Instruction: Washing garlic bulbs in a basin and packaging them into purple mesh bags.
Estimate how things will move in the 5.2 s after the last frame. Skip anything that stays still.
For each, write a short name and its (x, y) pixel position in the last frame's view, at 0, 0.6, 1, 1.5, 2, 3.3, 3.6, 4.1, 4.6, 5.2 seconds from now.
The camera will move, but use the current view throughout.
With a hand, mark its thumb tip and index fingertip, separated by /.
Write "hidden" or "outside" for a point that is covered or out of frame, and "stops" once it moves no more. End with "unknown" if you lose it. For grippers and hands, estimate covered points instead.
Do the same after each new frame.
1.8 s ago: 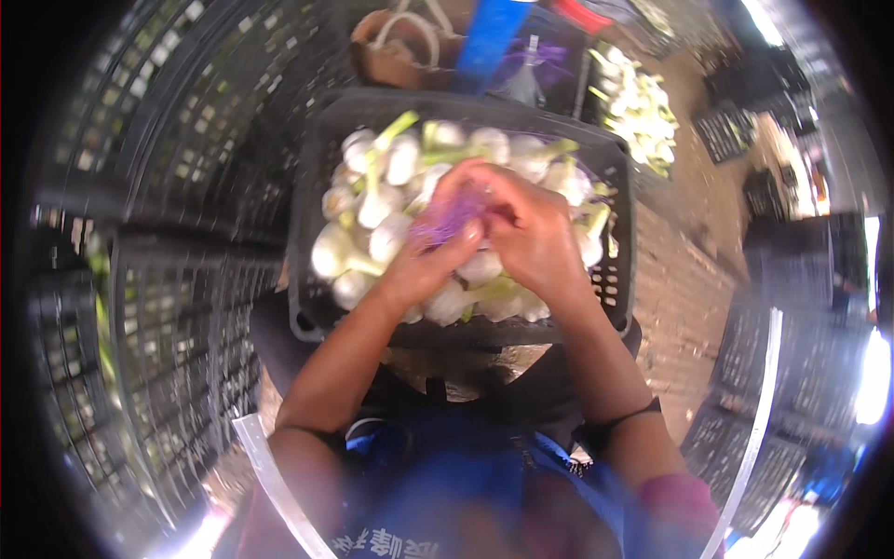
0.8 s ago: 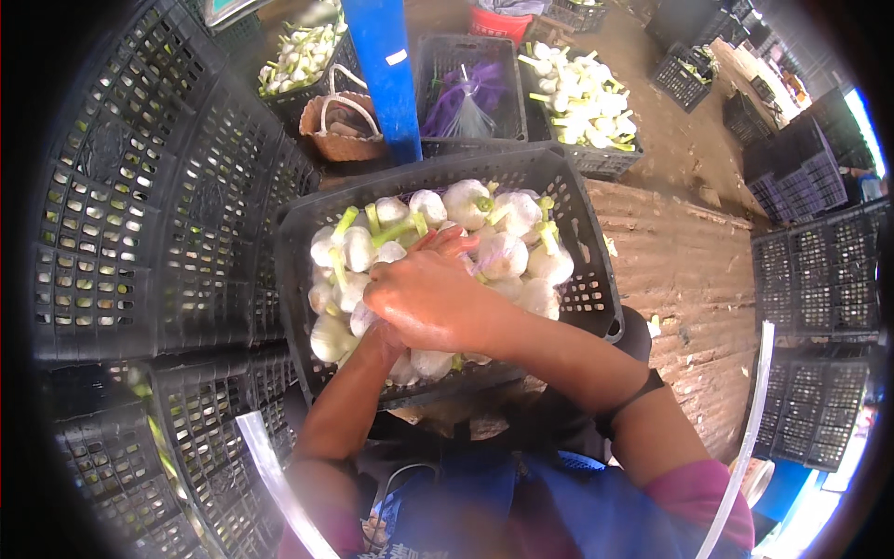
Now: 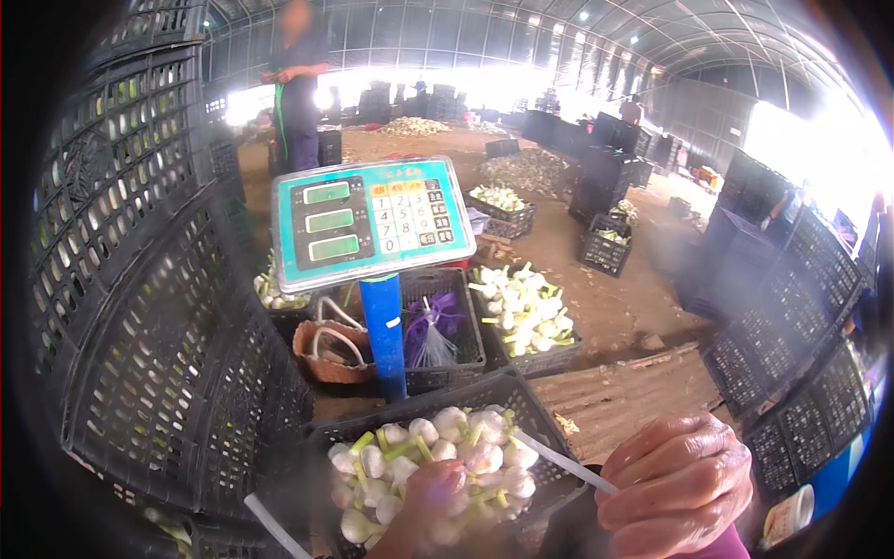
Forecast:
purple mesh bag of garlic: (436, 475) (442, 480) (442, 487) (443, 491) (439, 482) (468, 503) (471, 502) (448, 498) (441, 485) (443, 479)
white plastic tie strip: (573, 465) (432, 436) (454, 441) (452, 437) (458, 456) (397, 472) (416, 473) (466, 462) (471, 475) (467, 472)
left hand: (456, 474)/(460, 466) (466, 470)/(465, 457) (460, 473)/(460, 468) (464, 476)/(463, 469) (462, 469)/(460, 464) (477, 468)/(482, 457) (481, 477)/(480, 468) (468, 488)/(468, 481) (461, 480)/(454, 476) (454, 475)/(449, 475)
right hand: (602, 535)/(637, 527) (496, 443)/(487, 440) (495, 439)/(489, 435) (493, 438)/(494, 441) (512, 470)/(515, 469) (415, 465)/(412, 462) (399, 474)/(409, 469) (461, 422)/(457, 431) (500, 458)/(492, 467) (505, 459)/(499, 466)

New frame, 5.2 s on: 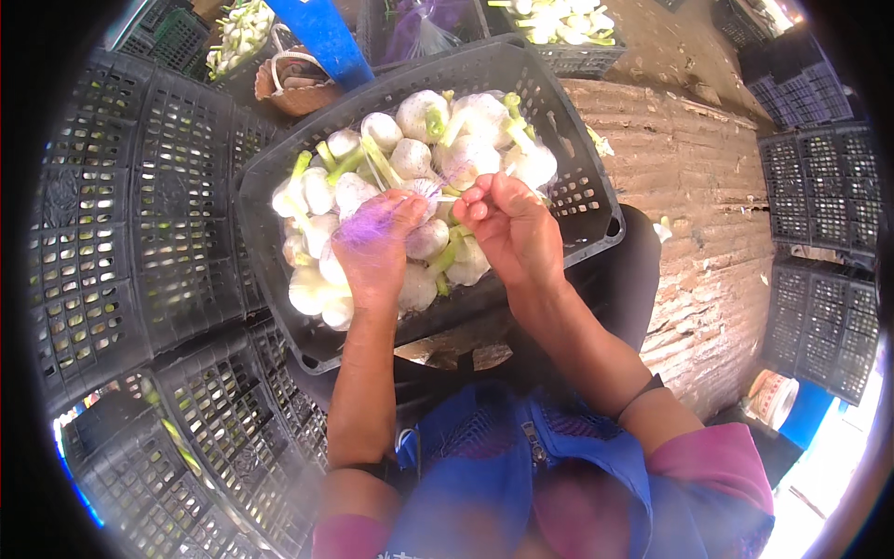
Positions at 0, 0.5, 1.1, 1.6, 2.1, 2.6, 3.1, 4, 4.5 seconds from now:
purple mesh bag of garlic: (405, 210) (403, 211) (446, 219) (433, 213) (406, 216) (407, 217) (408, 218) (417, 226) (412, 216)
white plastic tie strip: (444, 197) (437, 262) (392, 252) (356, 244) (375, 235) (373, 211) (420, 148) (391, 190) (395, 233)
left hand: (420, 203)/(416, 202) (416, 208)/(410, 204) (433, 226)/(435, 231) (431, 236)/(433, 234) (459, 253)/(454, 236) (484, 259)/(485, 239) (469, 256)/(457, 235) (374, 202)/(368, 182) (353, 278)/(352, 277)
right hand: (500, 176)/(488, 187) (443, 301)/(446, 308) (342, 328)/(339, 319) (429, 377)/(396, 371) (390, 193)/(399, 195) (398, 238)/(422, 216) (397, 189)/(406, 210) (404, 187)/(410, 174) (459, 184)/(445, 178)

